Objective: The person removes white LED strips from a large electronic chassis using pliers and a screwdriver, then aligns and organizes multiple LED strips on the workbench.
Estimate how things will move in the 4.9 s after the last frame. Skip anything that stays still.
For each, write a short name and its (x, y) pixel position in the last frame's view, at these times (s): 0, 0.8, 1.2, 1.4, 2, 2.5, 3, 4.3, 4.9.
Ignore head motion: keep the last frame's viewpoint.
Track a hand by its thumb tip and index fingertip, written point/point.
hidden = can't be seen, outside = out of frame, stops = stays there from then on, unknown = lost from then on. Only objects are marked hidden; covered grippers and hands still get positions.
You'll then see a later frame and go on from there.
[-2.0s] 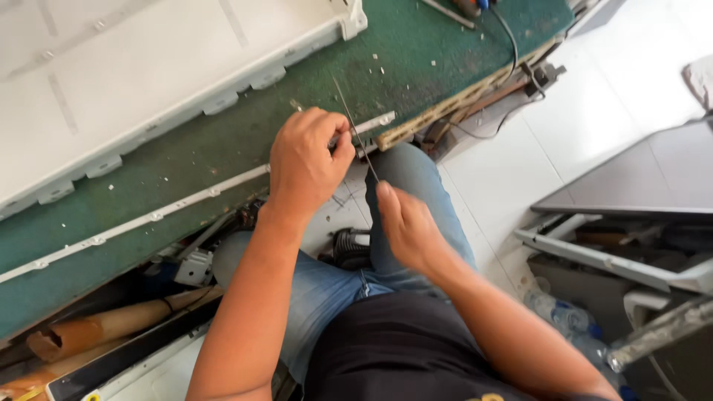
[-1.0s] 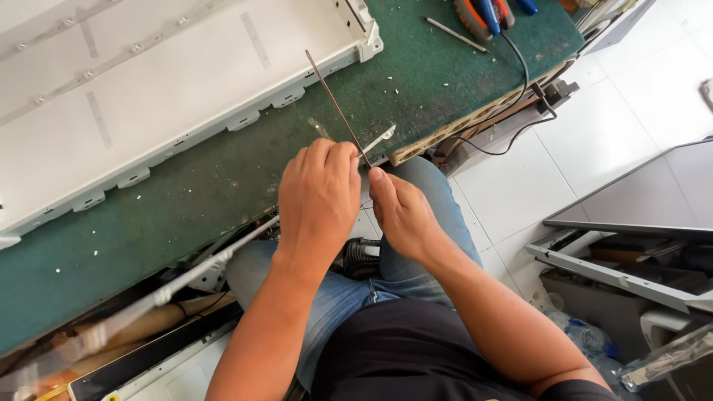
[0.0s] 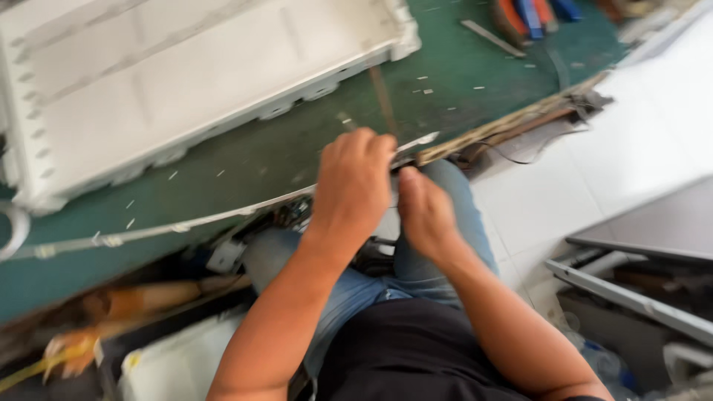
long white LED strip: (228, 215) (282, 196) (227, 216) (237, 201) (236, 197) (239, 195) (241, 195) (243, 195) (240, 189)
orange hacksaw blade: (391, 125) (387, 129) (406, 125) (392, 119) (396, 135) (398, 140) (395, 132) (399, 154) (393, 120)
right hand: (408, 179)/(404, 210) (406, 164)/(410, 199) (424, 174)/(423, 203) (409, 178)/(407, 211) (410, 188)/(405, 226) (414, 193)/(412, 226) (416, 187)/(411, 216) (415, 197)/(405, 213) (411, 172)/(409, 211)

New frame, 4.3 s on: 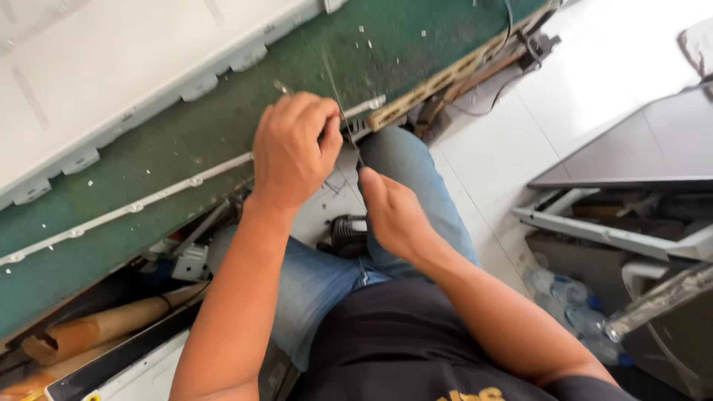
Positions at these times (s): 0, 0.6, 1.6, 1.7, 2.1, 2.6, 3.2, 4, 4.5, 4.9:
orange hacksaw blade: (344, 120) (329, 82) (345, 122) (331, 91) (334, 95) (348, 118) (349, 123) (337, 102) (353, 128) (346, 116)
right hand: (368, 164)/(362, 184) (359, 138)/(364, 181) (370, 170)/(374, 207) (361, 136)/(359, 181) (363, 146)/(366, 186) (371, 173)/(374, 206) (373, 176)/(379, 212) (365, 155)/(369, 193) (379, 180)/(379, 220) (373, 170)/(376, 207)

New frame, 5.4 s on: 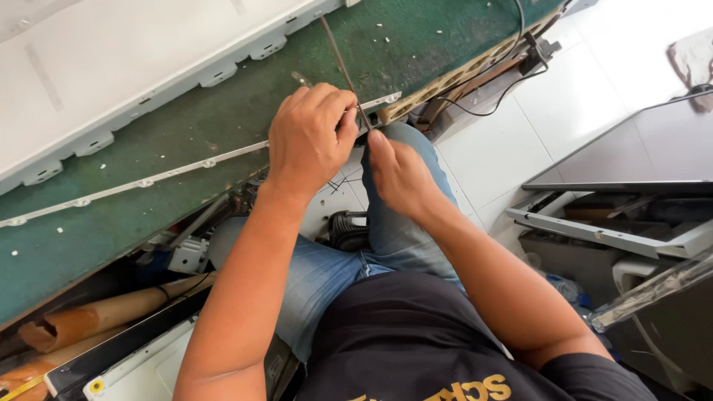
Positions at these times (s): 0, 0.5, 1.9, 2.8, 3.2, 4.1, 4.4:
orange hacksaw blade: (351, 86) (358, 101) (341, 68) (345, 82) (351, 85) (367, 119) (369, 121)
right hand: (375, 143)/(375, 181) (383, 159)/(384, 196) (369, 128)/(369, 172) (376, 140)/(372, 182) (376, 141)/(372, 180) (389, 169)/(387, 207) (389, 173)/(387, 209)

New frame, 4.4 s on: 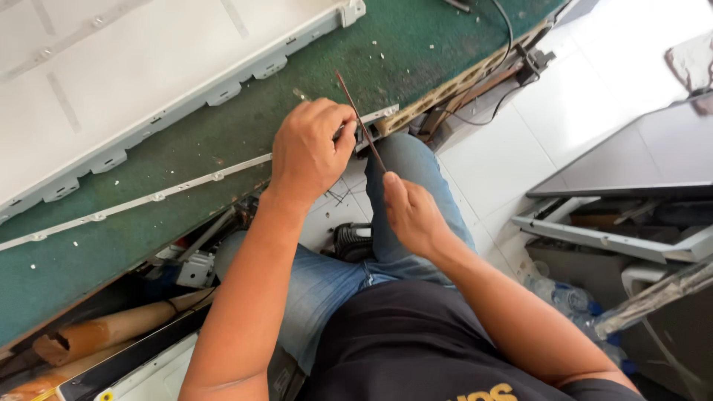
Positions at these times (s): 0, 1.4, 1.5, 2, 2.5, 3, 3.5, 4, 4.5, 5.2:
long white LED strip: (188, 185) (188, 188) (190, 189) (164, 189) (157, 178) (148, 176) (135, 193) (90, 207) (91, 196) (97, 155)
orange hacksaw blade: (368, 136) (368, 153) (362, 145) (414, 14) (406, 29) stops
small white LED strip offcut: hidden hidden hidden hidden hidden hidden hidden hidden (332, 100) (346, 58)
left hand: (353, 129)/(352, 129) (354, 131)/(352, 130) (353, 130)/(351, 130) (337, 119)/(335, 118) (325, 112)/(323, 117) (313, 103)/(321, 114) (320, 88)/(326, 99) (297, 90)/(311, 89) (287, 94)/(307, 103) (116, 180)/(111, 102)
right hand: (389, 185)/(388, 221) (385, 192)/(385, 225) (378, 193)/(375, 221) (424, 61)/(432, 63) (359, 114)/(346, 105) (349, 110)/(348, 116) (349, 101)/(350, 105) (332, 99)/(336, 85) (337, 101)/(338, 114) outside

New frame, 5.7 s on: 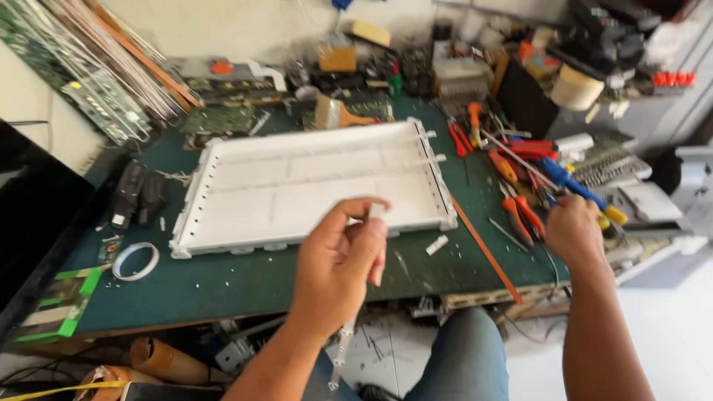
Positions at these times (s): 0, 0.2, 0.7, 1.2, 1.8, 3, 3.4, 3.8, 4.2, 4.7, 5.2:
long white LED strip: (348, 329) (356, 330) (342, 334) (404, 284) (415, 320) (425, 305) (425, 319) (439, 327) (374, 370) (307, 223) (289, 244)
blue-handled flush cutters: (554, 202) (559, 196) (454, 262) (429, 287) (441, 293) (450, 308) (451, 323) (474, 319) (526, 317) (442, 337) (413, 317)
left hand: (380, 233)/(393, 222) (387, 237)/(398, 227) (397, 240)/(406, 228) (411, 289)/(415, 278) (426, 297)/(427, 289) (432, 309)/(432, 303) (430, 324)/(431, 318) (441, 336)/(444, 330) (464, 378)/(461, 335) (376, 293)/(384, 300) (332, 312)/(294, 283)
right hand: (566, 214)/(557, 209) (566, 209)/(549, 224) (472, 282)/(461, 303) (437, 305)/(428, 324) (446, 308)/(444, 327) (448, 317)/(457, 343) (449, 330)/(457, 360) (469, 335)/(466, 352) (510, 343)/(512, 346) (437, 357)/(436, 368) (410, 336)/(409, 343)

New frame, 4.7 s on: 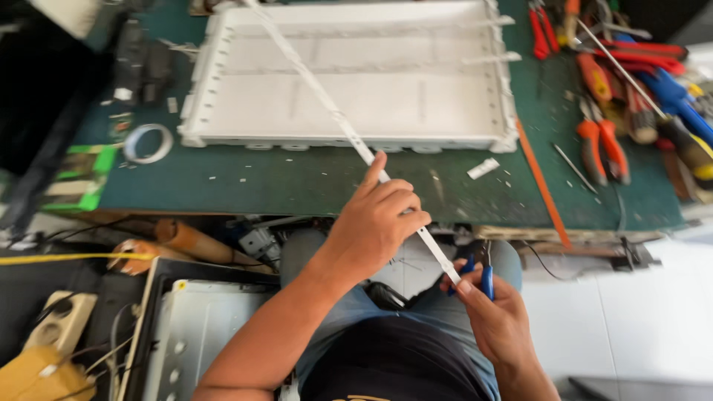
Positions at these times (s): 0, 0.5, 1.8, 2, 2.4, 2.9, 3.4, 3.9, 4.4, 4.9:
long white LED strip: (343, 123) (320, 145) (299, 166) (300, 168) (302, 168) (302, 167) (303, 170) (295, 173) (288, 200) (246, 187)
blue-handled flush cutters: (477, 274) (450, 245) (444, 258) (444, 257) (446, 256) (447, 258) (450, 261) (473, 244) (493, 232) (609, 143)
left hand: (413, 217)/(421, 226) (359, 227)/(322, 190) (403, 220)/(388, 217) (403, 221)/(388, 218) (405, 221)/(390, 218) (407, 222)/(393, 218) (408, 222)/(393, 218) (404, 222)/(390, 218) (400, 230)/(389, 222) (399, 214)/(389, 210)
right hand: (464, 290)/(460, 300) (438, 263)/(435, 270) (455, 266)/(436, 290) (453, 264)/(439, 292) (456, 263)/(445, 296) (458, 264)/(449, 297) (459, 261)/(451, 298) (464, 261)/(455, 278) (480, 245)/(464, 237) (591, 151)/(603, 152)

